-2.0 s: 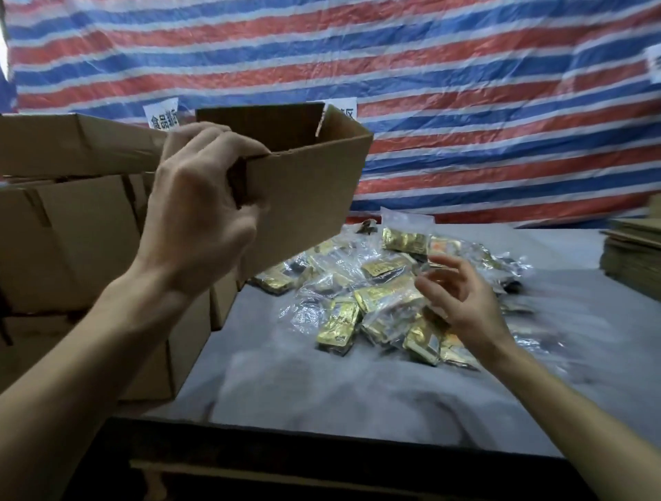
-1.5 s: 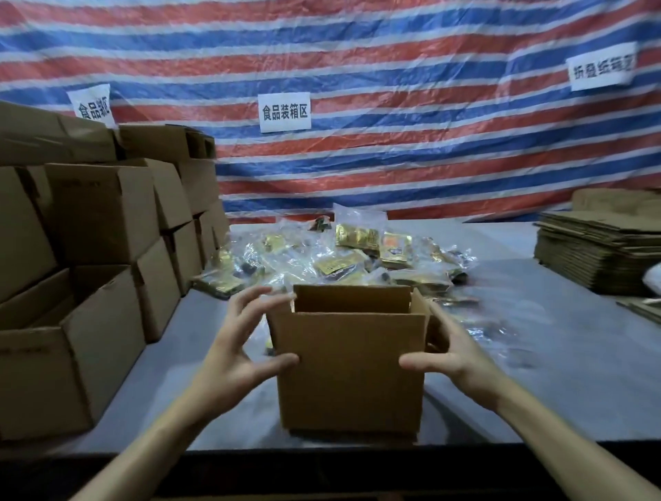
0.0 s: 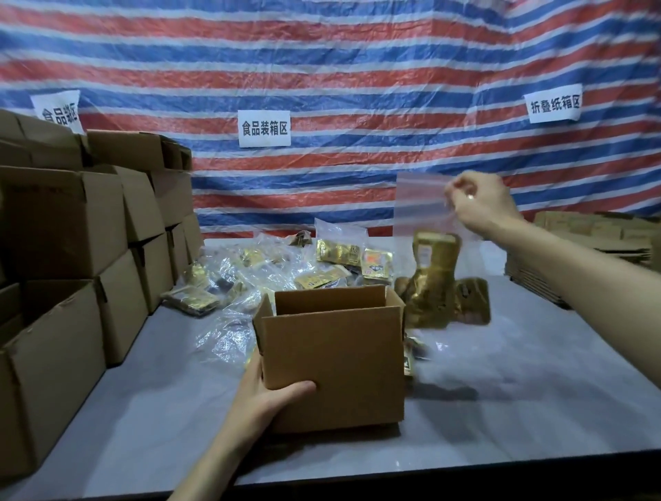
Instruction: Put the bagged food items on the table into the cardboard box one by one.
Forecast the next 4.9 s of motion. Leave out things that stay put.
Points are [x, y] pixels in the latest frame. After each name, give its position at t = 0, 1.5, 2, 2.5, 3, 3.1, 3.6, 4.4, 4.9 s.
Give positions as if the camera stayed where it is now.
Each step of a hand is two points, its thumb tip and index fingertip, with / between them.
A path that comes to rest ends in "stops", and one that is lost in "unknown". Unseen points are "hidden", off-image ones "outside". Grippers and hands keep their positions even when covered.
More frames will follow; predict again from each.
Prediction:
small open cardboard box: [333, 362] [345, 368] [344, 369] [343, 369] stops
clear bag of gold snack packets: [439, 274] [344, 310] [318, 315] [305, 314] [331, 314] stops
clear bag of gold snack packets: [444, 338] [444, 338] [444, 338] [444, 338] [444, 338] [444, 338] [447, 335] [508, 369] [476, 332]
right hand: [451, 189]/[443, 194] [345, 294]/[346, 300] [329, 302]/[337, 302] [297, 309]/[311, 337] [409, 259]/[415, 275] [439, 307]/[437, 312] [466, 381]/[462, 378] [471, 260]/[473, 266] [453, 240]/[458, 246]

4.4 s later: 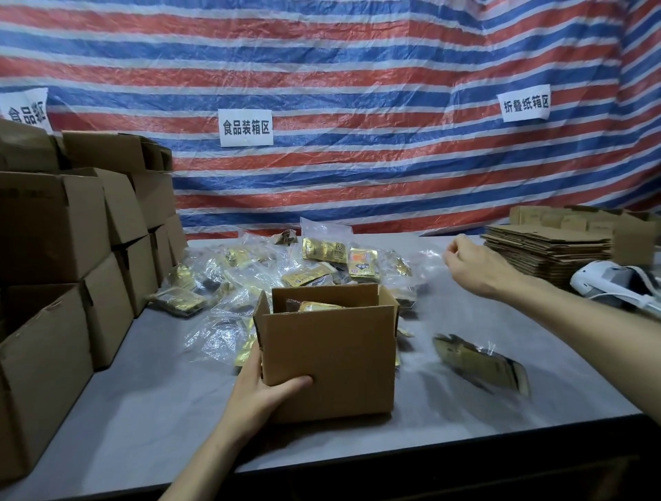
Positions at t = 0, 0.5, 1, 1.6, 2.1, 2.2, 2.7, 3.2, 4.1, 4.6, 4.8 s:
small open cardboard box: [327, 356] [328, 356] [329, 356] [331, 357] [329, 357] [329, 357] [331, 359] [334, 360] [336, 362] [338, 360] [349, 361]
clear bag of gold snack packets: [475, 346] [445, 308] [394, 240] [326, 278] [323, 289] [323, 291] [329, 302] [327, 306] [302, 317] [289, 322] [289, 322]
left hand: [310, 383]/[289, 343] [310, 381]/[288, 342] [310, 384]/[291, 342] [312, 382]/[288, 341] [313, 384]/[289, 337] [312, 384]/[288, 336] [313, 383]/[289, 337] [311, 387]/[289, 344] [315, 388]/[294, 335] [314, 389]/[298, 348] [323, 391]/[309, 352]
right hand: [447, 253]/[450, 258] [430, 234]/[434, 240] [378, 134]/[369, 139] [324, 207]/[313, 207] [329, 262]/[324, 261] [327, 261]/[324, 262] [330, 281]/[330, 290] [340, 290]/[341, 302] [293, 286]/[303, 334] [348, 307]/[365, 305] [409, 364]/[400, 286]

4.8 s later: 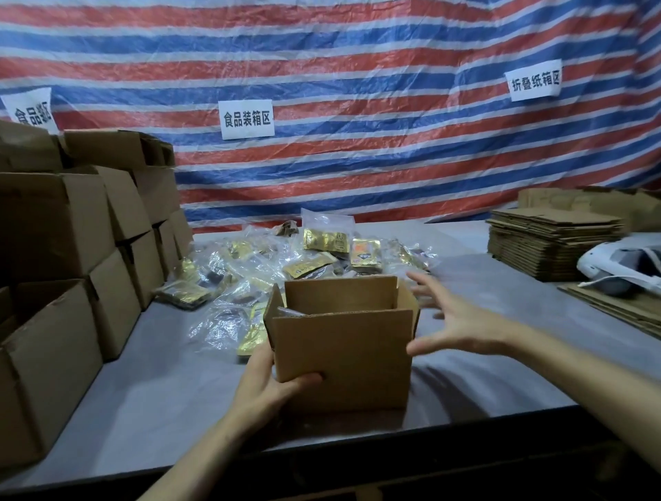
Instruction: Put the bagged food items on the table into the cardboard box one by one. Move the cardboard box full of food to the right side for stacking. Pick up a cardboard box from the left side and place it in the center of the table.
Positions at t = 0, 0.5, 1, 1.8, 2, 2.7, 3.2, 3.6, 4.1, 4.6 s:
small open cardboard box: [343, 348] [456, 343] [602, 306] [553, 288] stops
small open cardboard box: [43, 367] [43, 367] [43, 367] [43, 367] [43, 367] outside [70, 394] [254, 381] [299, 343] [301, 342]
left hand: [320, 378]/[307, 340] [418, 357]/[406, 336] [427, 379]/[423, 362] [416, 368]/[420, 357] [403, 356]/[404, 344] [67, 328]/[29, 308] [99, 354]/[109, 332] [230, 362]/[253, 328] [290, 366]/[258, 319] [288, 368]/[264, 331]
right hand: [403, 350]/[396, 274] [495, 375]/[499, 309] [589, 326]/outside [543, 327]/[619, 328] [458, 331]/[480, 314] [267, 300]/[264, 292] [263, 315]/[264, 297] [308, 363]/[315, 285] [343, 345]/[348, 312] [367, 329]/[378, 328]

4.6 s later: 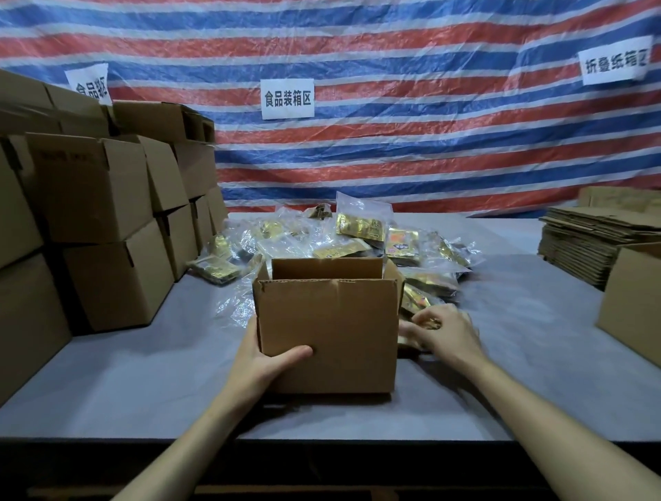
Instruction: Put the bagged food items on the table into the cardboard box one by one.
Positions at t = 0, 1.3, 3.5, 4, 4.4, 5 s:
small open cardboard box: [327, 331] [326, 329] [344, 330] stops
clear bag of gold snack packets: [417, 303] [430, 322] [382, 221] [329, 245] [324, 263] [332, 258]
right hand: [398, 324]/[410, 324] [464, 303]/[465, 311] [420, 190]/[420, 184] [359, 216]/[349, 207] [337, 251]/[341, 258] [352, 235]/[349, 253]

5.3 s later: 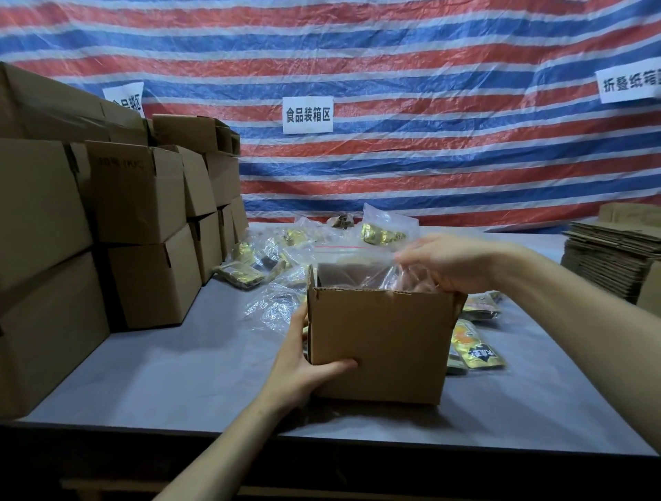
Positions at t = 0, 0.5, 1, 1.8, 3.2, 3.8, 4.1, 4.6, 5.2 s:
clear bag of gold snack packets: [372, 275] [362, 274] [338, 292] [325, 285] stops
clear bag of gold snack packets: [473, 346] [473, 346] [473, 346] [473, 346] [538, 365] [560, 355] [582, 349] [600, 346] [596, 336]
right hand: [389, 261]/[385, 276] [387, 244]/[382, 227] [343, 274]/[358, 324] [474, 334]/[481, 333] [511, 352]/[520, 356] [475, 313]/[484, 324] [520, 266]/[525, 283] [521, 259]/[537, 278] [543, 226]/[564, 247]

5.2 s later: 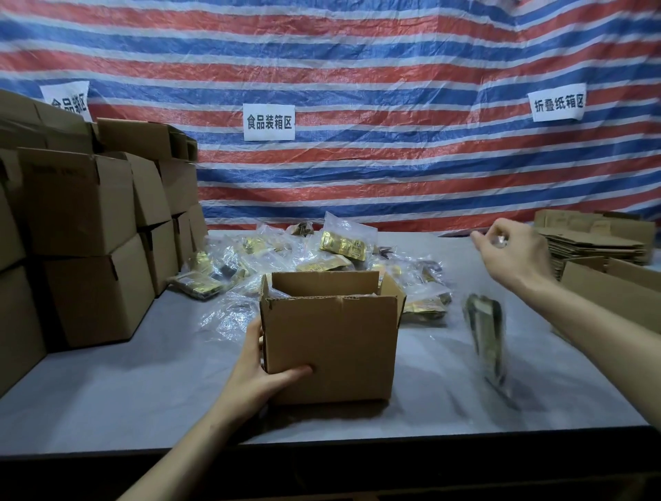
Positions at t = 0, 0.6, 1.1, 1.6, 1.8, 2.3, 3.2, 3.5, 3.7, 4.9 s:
clear bag of gold snack packets: [487, 329] [421, 215] [358, 208] [331, 220] [327, 241] [315, 270] [335, 287] [312, 293] [313, 292] [304, 288]
right hand: [473, 233]/[490, 251] [482, 119]/[477, 128] [409, 107]/[397, 122] [375, 111]/[368, 124] [357, 130]/[355, 145] [330, 228]/[336, 245] [354, 293]/[371, 292] [359, 303]/[361, 306] [361, 297]/[363, 289] [304, 273]/[316, 284]

